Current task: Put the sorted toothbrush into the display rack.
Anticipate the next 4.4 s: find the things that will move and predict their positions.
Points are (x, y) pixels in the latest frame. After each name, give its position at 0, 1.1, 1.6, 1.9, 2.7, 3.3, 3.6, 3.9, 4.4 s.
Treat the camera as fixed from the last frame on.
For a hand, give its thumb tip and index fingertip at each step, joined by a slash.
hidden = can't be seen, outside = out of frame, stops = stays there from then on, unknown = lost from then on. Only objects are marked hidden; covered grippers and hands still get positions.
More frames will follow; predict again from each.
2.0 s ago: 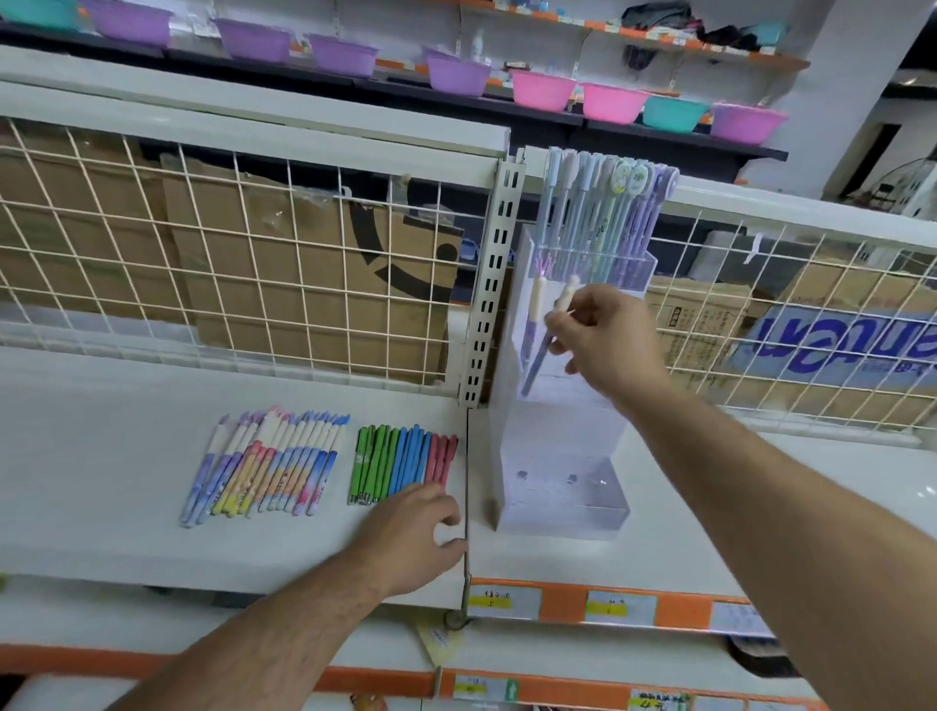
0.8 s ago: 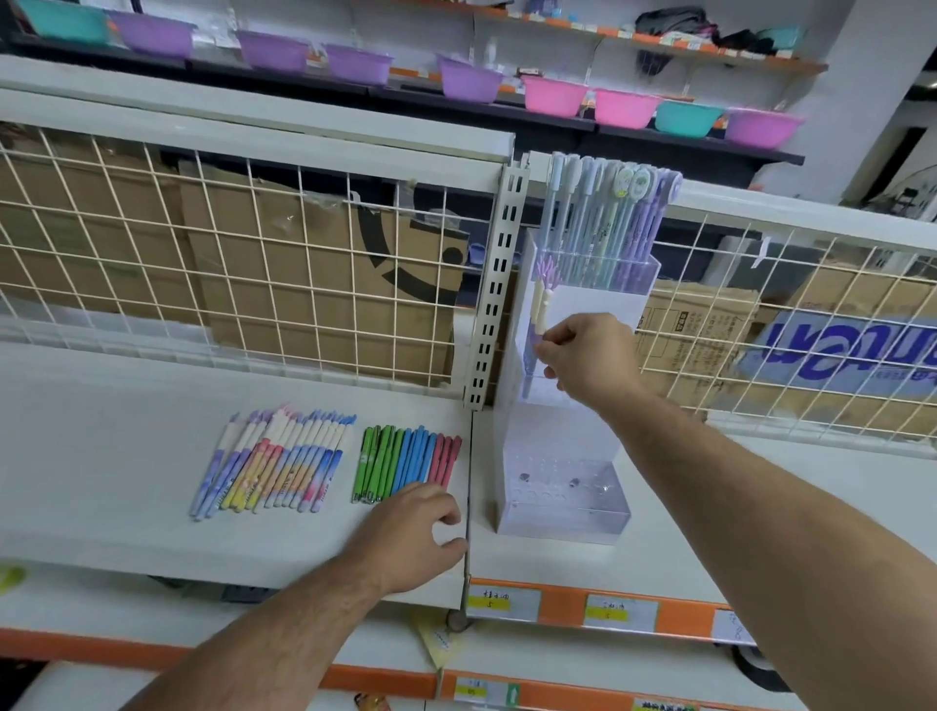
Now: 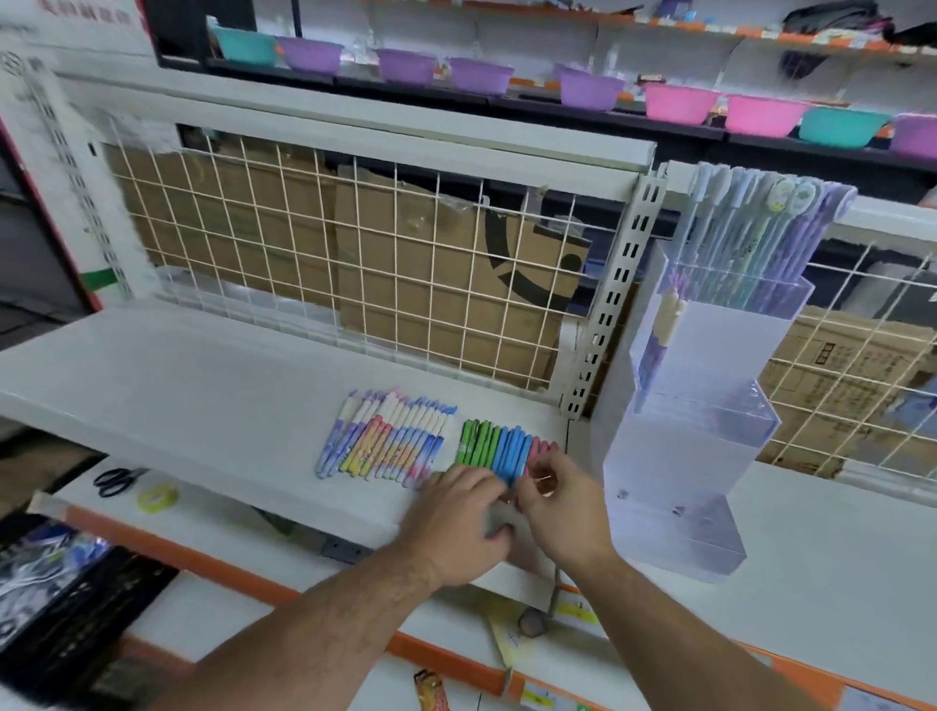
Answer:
purple and white toothbrush: hidden hidden hidden hidden (377, 387) (552, 437) (581, 459) (594, 448) (679, 389)
purple and white toothbrush: hidden hidden hidden hidden (372, 386) (541, 435) (570, 456) (569, 449) (559, 446)
purple and white toothbrush: hidden hidden hidden hidden (363, 394) (529, 441) (558, 464) (552, 465) (542, 459)
left hand: (513, 526)/(510, 496) (327, 430)/(317, 430) (326, 428)/(318, 431) (329, 434)/(316, 427) (356, 418)/(363, 420) (532, 470)/(550, 467) (561, 500)/(578, 488) (565, 479)/(574, 478) (549, 473)/(550, 493)
right hand: (519, 476)/(522, 469) (406, 458)/(414, 461) (405, 458)/(413, 463) (406, 458)/(415, 466) (418, 433)/(421, 431) (530, 450)/(535, 460) (556, 471)/(567, 485) (594, 461)/(594, 466) (685, 380)/(690, 385)

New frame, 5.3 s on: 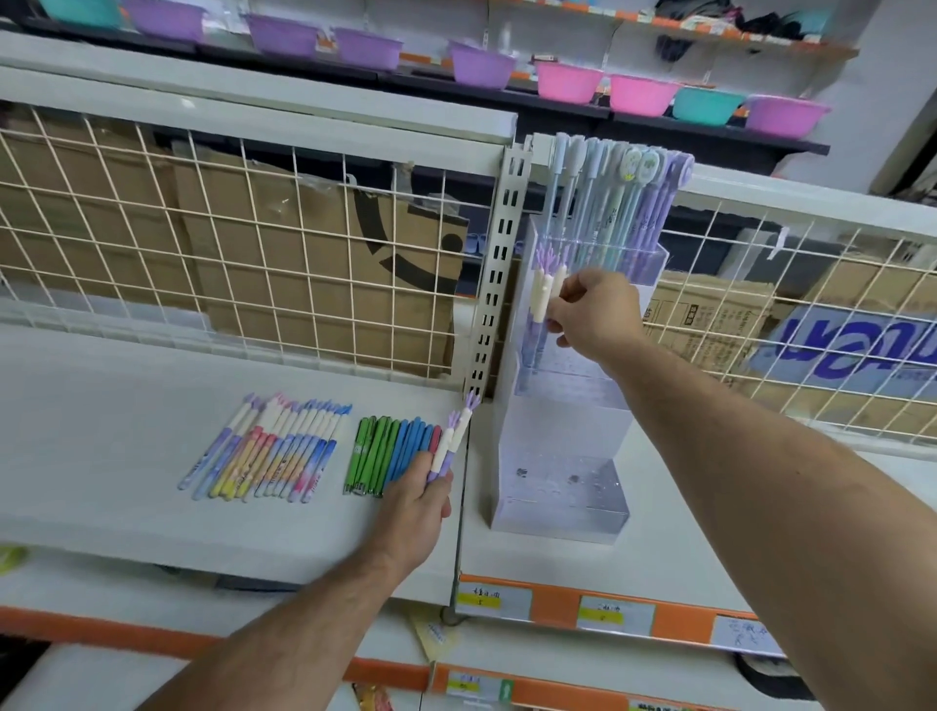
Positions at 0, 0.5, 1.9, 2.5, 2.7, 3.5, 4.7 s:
purple and white toothbrush: (458, 437) (466, 438) (552, 320) hidden hidden hidden hidden
purple and white toothbrush: (441, 454) (445, 456) (452, 440) (462, 448) (524, 381) (556, 325) (549, 329)
left hand: (443, 476)/(449, 486) (448, 472)/(462, 479) (442, 464)/(451, 482) (467, 485)/(478, 473) (476, 522)/(482, 494) (476, 531)/(479, 510) (428, 540)/(438, 528)
right hand: (560, 307)/(559, 309) (497, 439)/(499, 454) (555, 317)/(560, 325) (466, 438)/(473, 450) (532, 367)/(533, 381) (562, 313)/(563, 327) (442, 468)/(443, 461)

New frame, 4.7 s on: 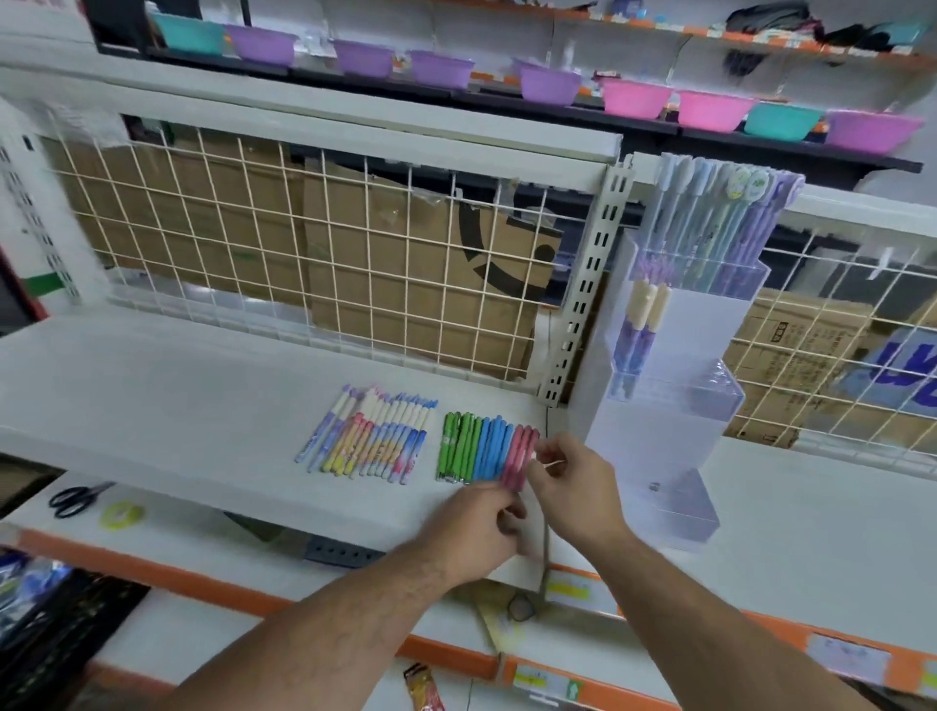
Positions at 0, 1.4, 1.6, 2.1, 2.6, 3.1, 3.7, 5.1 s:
purple and white toothbrush: hidden (331, 420) (327, 418) (325, 408) (373, 388) (543, 420) (661, 392) (665, 335)
purple and white toothbrush: hidden (322, 416) (321, 413) (316, 406) (362, 387) (528, 418) (562, 441) (567, 443)
left hand: (517, 529)/(526, 518) (319, 428)/(308, 435) (316, 430)/(306, 431) (306, 416)/(303, 427) (353, 412)/(357, 413) (508, 477)/(527, 487) (564, 475)/(580, 476) (563, 480)/(569, 485)
right hand: (534, 461)/(535, 455) (388, 453)/(393, 459) (388, 454)/(392, 459) (389, 453)/(394, 458) (399, 428)/(396, 427) (523, 432)/(540, 459) (657, 385)/(673, 387) (674, 345)/(674, 351)

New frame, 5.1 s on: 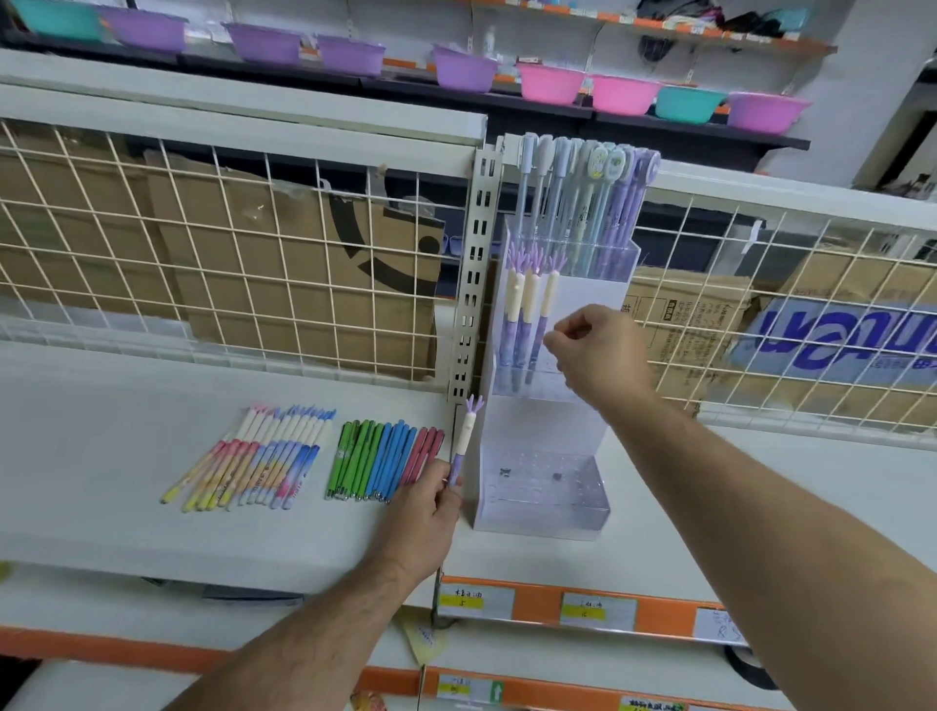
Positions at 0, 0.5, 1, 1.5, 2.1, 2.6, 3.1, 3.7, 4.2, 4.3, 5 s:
purple and white toothbrush: (461, 444) (474, 446) (565, 306) (544, 331) (542, 327) (542, 327) hidden hidden hidden hidden hidden
left hand: (459, 484)/(464, 488) (471, 492)/(474, 491) (483, 523)/(481, 505) (484, 520)/(480, 500) (479, 510)/(474, 488) (415, 516)/(414, 489) (201, 466)/(187, 452) (201, 456)/(188, 464) (197, 465)/(185, 467) (197, 465)/(182, 467) (177, 477)/(184, 467)
right hand: (554, 334)/(554, 339) (477, 436)/(482, 444) (577, 270)/(579, 284) (550, 308)/(552, 319) (536, 393)/(536, 392) (433, 465)/(429, 469) (300, 482)/(314, 474) (295, 481)/(313, 482) (300, 481)/(316, 486) stops

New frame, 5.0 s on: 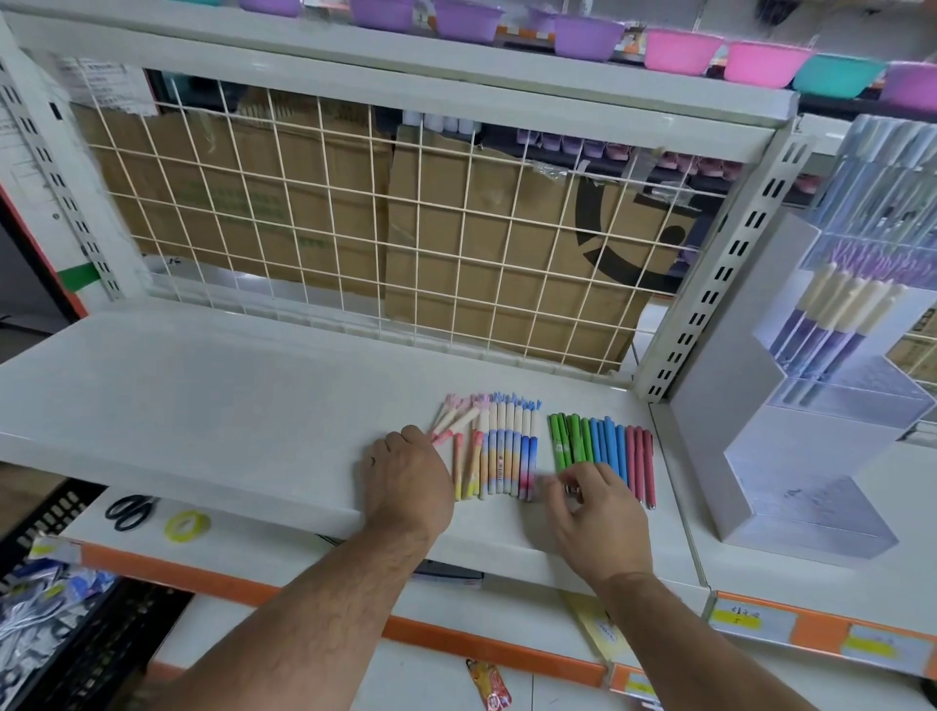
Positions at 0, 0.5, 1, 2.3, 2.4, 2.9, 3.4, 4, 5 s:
pink and yellow toothbrush: (463, 421) (465, 386) (663, 415) (926, 297) (902, 305) (855, 335) (855, 335) hidden hidden
pink and yellow toothbrush: (447, 421) (456, 392) (645, 417) (749, 441) (746, 441) (747, 447) (766, 449) outside (880, 339)
pink and yellow toothbrush: (438, 419) (441, 382) (624, 419) (723, 443) (720, 443) (718, 443) (722, 450) (739, 453) (738, 452)
left hand: (416, 459)/(417, 449) (439, 426)/(442, 429) (617, 459)/(637, 459) (729, 481)/(739, 488) (727, 482)/(740, 488) (730, 482)/(740, 486) (728, 485)/(749, 498) (753, 480)/(755, 495) (758, 482)/(752, 485)
right hand: (550, 480)/(557, 487) (554, 468)/(559, 475) (646, 425)/(648, 451) (920, 277)/(923, 295) (890, 285)/(903, 303) (873, 341)/(866, 343) (763, 468)/(780, 482) outside (790, 451)/(794, 458)

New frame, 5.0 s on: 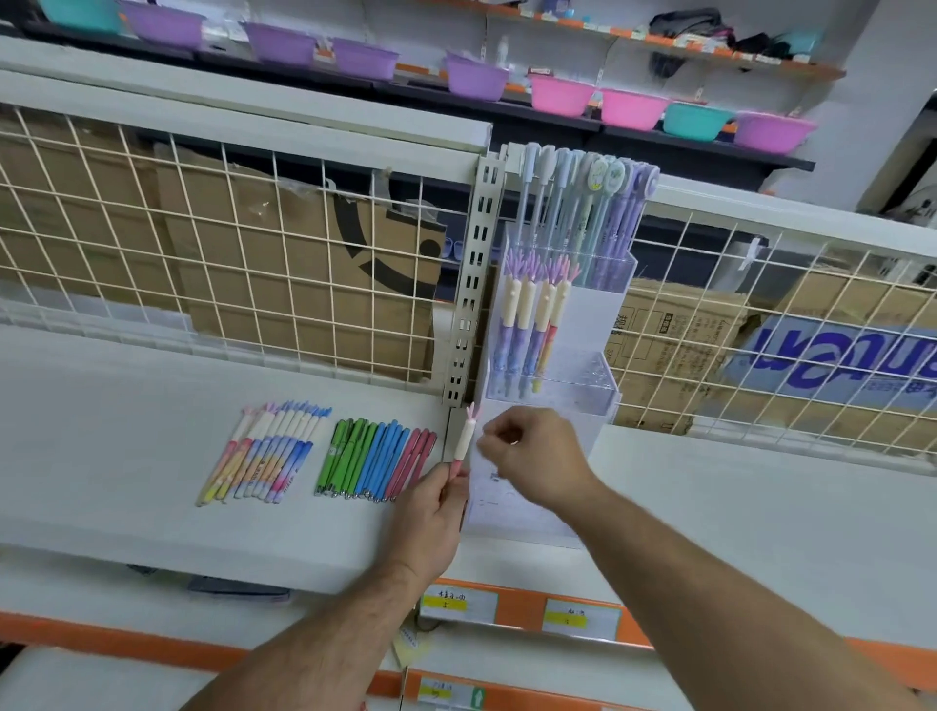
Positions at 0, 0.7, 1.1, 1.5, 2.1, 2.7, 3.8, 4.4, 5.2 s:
pink and yellow toothbrush: (463, 444) (564, 345) (571, 315) (552, 344) stops
bunch of pink toothbrushes: hidden hidden hidden hidden (230, 450) (230, 450) (230, 450) (226, 432) (270, 412)
left hand: (465, 470)/(478, 475) (479, 488)/(475, 465) (479, 487)/(475, 464) (479, 487)/(474, 464) (481, 490)/(477, 468) (461, 502)/(462, 475) (215, 460)/(202, 449) (185, 469)/(187, 456) (239, 439)/(254, 439)
right hand: (484, 439)/(485, 444) (564, 333)/(571, 345) (578, 297)/(580, 308) (557, 330)/(565, 343) (553, 410)/(553, 416) (487, 476)/(491, 465) (310, 476)/(321, 478) (316, 477)/(322, 483) (310, 466)/(310, 475)

